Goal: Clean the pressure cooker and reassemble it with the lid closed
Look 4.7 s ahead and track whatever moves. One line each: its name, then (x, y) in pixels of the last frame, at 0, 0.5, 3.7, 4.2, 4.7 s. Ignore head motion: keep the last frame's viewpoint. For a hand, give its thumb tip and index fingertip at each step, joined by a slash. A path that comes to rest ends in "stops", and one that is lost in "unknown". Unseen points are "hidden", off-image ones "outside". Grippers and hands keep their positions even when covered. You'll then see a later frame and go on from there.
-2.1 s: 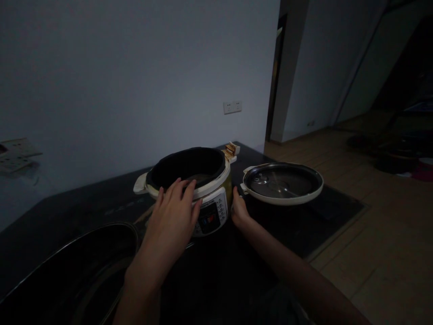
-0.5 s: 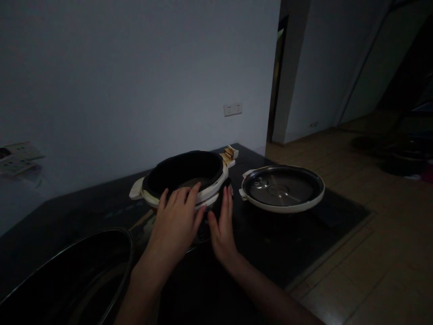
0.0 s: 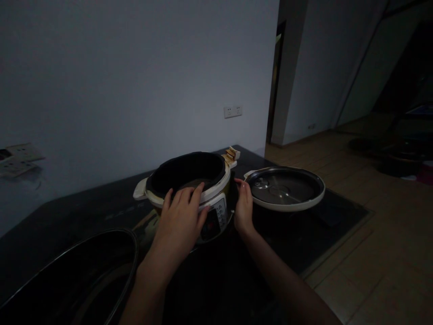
brown and white pressure cooker body: (188, 194) (187, 194) (187, 192) (189, 192) (196, 187)

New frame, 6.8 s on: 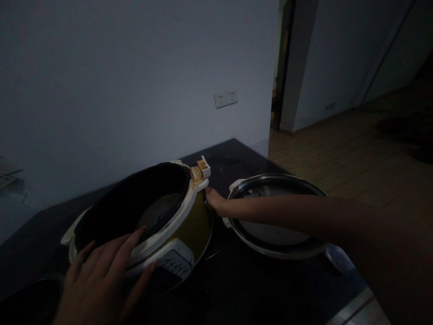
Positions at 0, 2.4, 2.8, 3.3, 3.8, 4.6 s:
brown and white pressure cooker body: (141, 230) (141, 228) (134, 236) (114, 260) stops
black and white cleaning cloth: hidden hidden (206, 210) (158, 259) (141, 274) (155, 262)
left hand: (144, 258)/(145, 230) (161, 264)/(148, 232) (159, 260)/(146, 226) outside/(126, 280) (158, 313)/(136, 279) (166, 280)/(138, 263)

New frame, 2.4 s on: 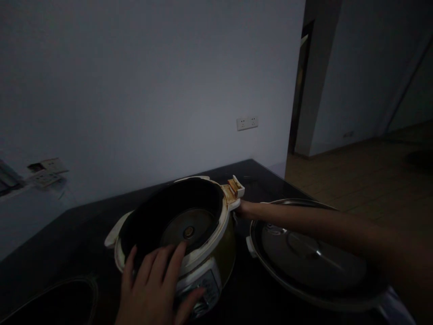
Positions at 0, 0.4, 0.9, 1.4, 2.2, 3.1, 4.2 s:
brown and white pressure cooker body: (176, 244) (173, 251) (162, 276) (162, 276) (162, 276) (162, 276) (156, 280)
black and white cleaning cloth: hidden (235, 233) (199, 282) (189, 297) (195, 286) (140, 293) (122, 264)
left hand: (194, 288)/(184, 249) (194, 284)/(185, 243) outside/(183, 300) outside/(188, 302) (202, 310)/(187, 283) (150, 295)/(115, 273) (111, 266)/(113, 245)

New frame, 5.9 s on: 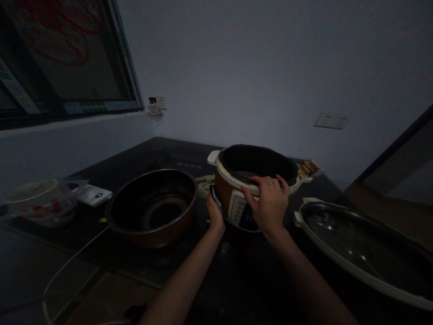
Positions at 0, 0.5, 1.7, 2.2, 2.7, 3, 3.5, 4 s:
brown and white pressure cooker body: (256, 187) (252, 191) (264, 202) (263, 201) (267, 202) (265, 202) (257, 198) (258, 201)
black and white cleaning cloth: (215, 199) (211, 189) (224, 212) (215, 195) (218, 225) (216, 192) stops
left hand: (211, 189)/(217, 188) (207, 183)/(214, 182) (214, 197)/(215, 186) (210, 186)/(215, 178) (212, 205)/(216, 196) (212, 185)/(215, 177) stops
right hand: (245, 185)/(251, 179) (257, 196)/(261, 189) (309, 196)/(297, 204) (311, 191)/(300, 200) (311, 190)/(306, 201) (308, 193)/(299, 199) (258, 199)/(254, 198) (267, 208)/(262, 206)

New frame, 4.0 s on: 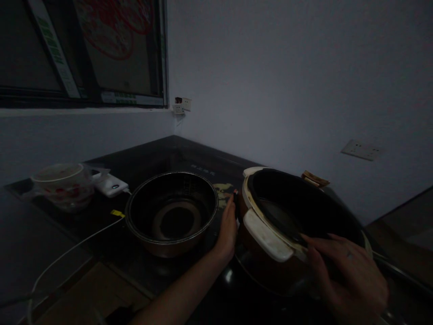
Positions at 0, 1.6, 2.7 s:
brown and white pressure cooker body: (298, 235) (288, 233) (289, 237)
black and white cleaning cloth: (237, 208) (234, 188) (229, 201)
left hand: (235, 200)/(237, 192) (232, 177)/(239, 175) (234, 192)/(235, 191)

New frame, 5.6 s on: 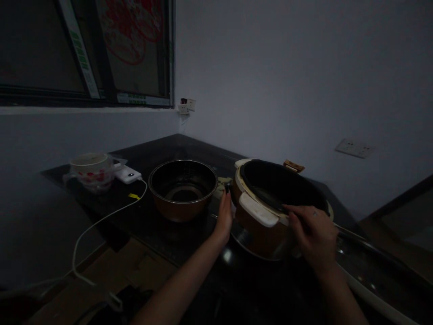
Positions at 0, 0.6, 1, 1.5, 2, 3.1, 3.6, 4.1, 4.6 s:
brown and white pressure cooker body: (277, 210) (277, 209) (274, 211) (269, 206) (267, 200) (269, 198) stops
black and white cleaning cloth: (230, 199) (249, 227) (252, 225) (241, 214) (235, 200) (234, 195) (235, 213) (224, 212) (304, 313)
left hand: (231, 197)/(230, 187) (264, 224)/(233, 196) (269, 220)/(229, 193) (255, 210)/(225, 187) (230, 184)/(230, 178) (234, 189)/(229, 181) (241, 210)/(228, 197) (229, 214)/(221, 199) outside/(302, 307)
right hand: (289, 214)/(284, 210) (318, 212)/(315, 199) (309, 177)/(303, 179) (308, 187)/(302, 183) (314, 186)/(304, 193) (318, 205)/(314, 195) (313, 251)/(308, 235) (292, 284)/(281, 269) (340, 317)/(327, 300)

